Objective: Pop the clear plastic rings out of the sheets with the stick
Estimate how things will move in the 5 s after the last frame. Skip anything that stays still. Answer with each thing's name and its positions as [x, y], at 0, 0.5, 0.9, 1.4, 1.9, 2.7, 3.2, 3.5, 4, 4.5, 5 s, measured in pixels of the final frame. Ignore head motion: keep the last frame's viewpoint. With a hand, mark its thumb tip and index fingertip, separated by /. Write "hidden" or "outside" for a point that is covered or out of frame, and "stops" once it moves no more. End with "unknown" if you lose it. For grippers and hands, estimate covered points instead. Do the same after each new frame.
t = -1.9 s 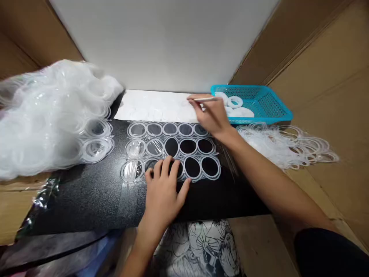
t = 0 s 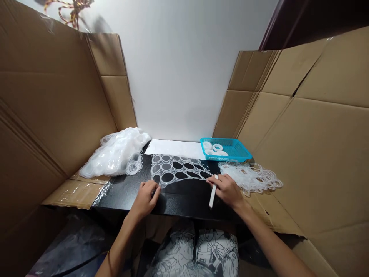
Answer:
white stick: [213, 192] [226, 214] [224, 216] [182, 169] [184, 172] [180, 157] [270, 172] [191, 175] [173, 175] [170, 184] [233, 166]
clear plastic sheet of rings: [178, 165] [184, 175] stops
left hand: [159, 186]/[159, 191] [166, 200]/[164, 207] [163, 207]/[166, 202] [183, 201]/[182, 190] [183, 200]/[181, 190] [183, 200]/[181, 190] [184, 201]/[182, 191] [177, 202]/[178, 195] [170, 202]/[170, 194] [172, 202]/[167, 193] [172, 202]/[167, 192]
right hand: [210, 181]/[207, 181] [217, 196]/[214, 197] [217, 203]/[212, 196] [174, 179]/[175, 182] [177, 181]/[177, 183] [175, 153]/[171, 153] [248, 172]/[250, 175] [179, 180]/[177, 180] [165, 183]/[164, 185] [165, 175]/[161, 175] [220, 165]/[218, 164]

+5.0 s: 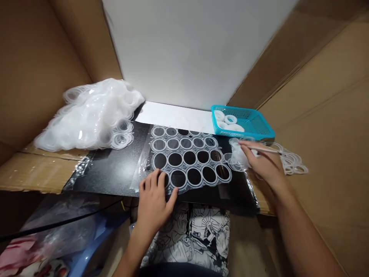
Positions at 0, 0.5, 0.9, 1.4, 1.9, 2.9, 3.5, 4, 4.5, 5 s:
white stick: [262, 149] [235, 138] [230, 137] [229, 141] [229, 140] [232, 138] [229, 145] [231, 138] [232, 141] [233, 140]
left hand: [173, 187]/[167, 175] [231, 170]/[222, 159] [230, 166]/[220, 153] [230, 165]/[221, 153] [230, 167]/[222, 154] [231, 167]/[222, 154] [230, 168]/[221, 155] [224, 172]/[220, 157] [226, 167]/[220, 157] [227, 167]/[220, 157]
right hand: [242, 146]/[236, 143] [223, 143]/[218, 143] [219, 144]/[216, 144] [219, 145]/[215, 145] [218, 143]/[214, 143] [219, 145]/[216, 146] [218, 144]/[213, 144] [219, 145]/[216, 143] stops

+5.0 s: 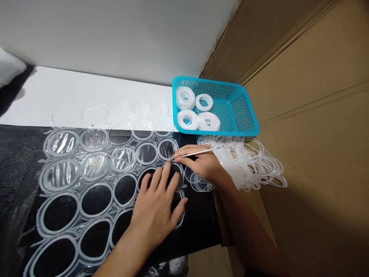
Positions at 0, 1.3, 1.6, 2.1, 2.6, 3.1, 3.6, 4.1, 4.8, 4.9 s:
white stick: [196, 153] [191, 159] [179, 159] [252, 135] [261, 181] [170, 153] [169, 154] [165, 165] [168, 123] [213, 140]
left hand: [183, 194]/[177, 174] [183, 194]/[176, 174] [183, 195]/[177, 172] [182, 197]/[176, 175] [155, 202]/[154, 181] [154, 201]/[152, 179] [156, 200]/[155, 180] [156, 199]/[154, 178] [155, 201]/[154, 178] [154, 201]/[155, 181]
right hand: [176, 157]/[171, 160] [172, 158]/[165, 158] [166, 144]/[158, 141] [207, 133]/[199, 133] [211, 172]/[203, 167] [150, 163]/[147, 164] [149, 163]/[145, 165] [149, 168]/[143, 168] [153, 118]/[145, 113] [187, 134]/[181, 128]

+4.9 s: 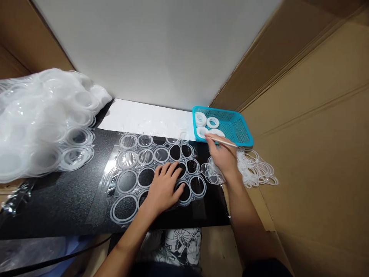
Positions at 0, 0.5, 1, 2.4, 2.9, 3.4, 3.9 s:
white stick: [222, 142] [251, 176] [177, 149] [170, 167] [180, 151] [180, 153] [176, 164]
left hand: [183, 183]/[183, 170] [179, 191]/[182, 177] [169, 187]/[167, 171] stops
right hand: [207, 138]/[202, 135] [216, 170]/[209, 167] [164, 157]/[162, 159] [166, 155]/[156, 153] [165, 159]/[163, 159] [165, 159]/[163, 161] [165, 159]/[157, 157]

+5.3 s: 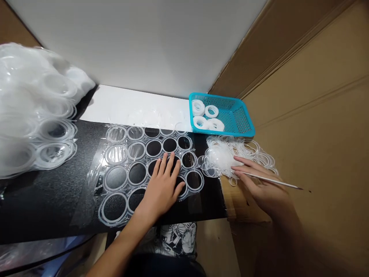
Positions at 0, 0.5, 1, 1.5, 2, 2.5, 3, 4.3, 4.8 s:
white stick: [270, 180] [193, 148] [195, 152] [151, 145] [151, 146] [142, 158] [232, 149] [131, 149] [124, 162]
left hand: [183, 180]/[181, 161] [181, 185]/[182, 165] [169, 182]/[169, 163] [138, 187]/[141, 170] [140, 185]/[142, 170] [145, 182]/[142, 167] [143, 183]/[142, 168] [120, 186]/[121, 173] [123, 183]/[122, 169]
right hand: [237, 169]/[232, 169] [180, 148]/[174, 150] [179, 148]/[174, 146] [136, 155]/[135, 156] [137, 156]/[135, 159] [133, 147]/[128, 144] [209, 140]/[206, 136] [113, 160]/[113, 162] [118, 151]/[112, 149]

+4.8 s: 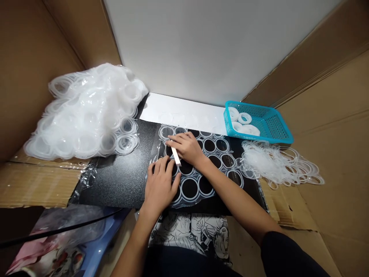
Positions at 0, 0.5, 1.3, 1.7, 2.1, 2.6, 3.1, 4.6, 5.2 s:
white stick: [175, 155] [259, 144] [202, 131] [181, 124] [182, 128] [180, 118] [300, 161] [195, 140] [265, 132]
left hand: [178, 172]/[175, 161] [177, 172]/[176, 163] [179, 158]/[176, 154] [176, 155]/[174, 146] [177, 154]/[174, 145] [178, 154]/[174, 145] [178, 155]/[174, 146] [191, 153]/[188, 143] [187, 153]/[186, 144]
right hand: [172, 145]/[166, 143] [240, 133]/[234, 128] [185, 138]/[181, 136] [170, 132]/[168, 133] [170, 134]/[167, 136] [175, 111]/[169, 109] [273, 158]/[266, 157] [185, 136]/[178, 136] [245, 124]/[240, 123]

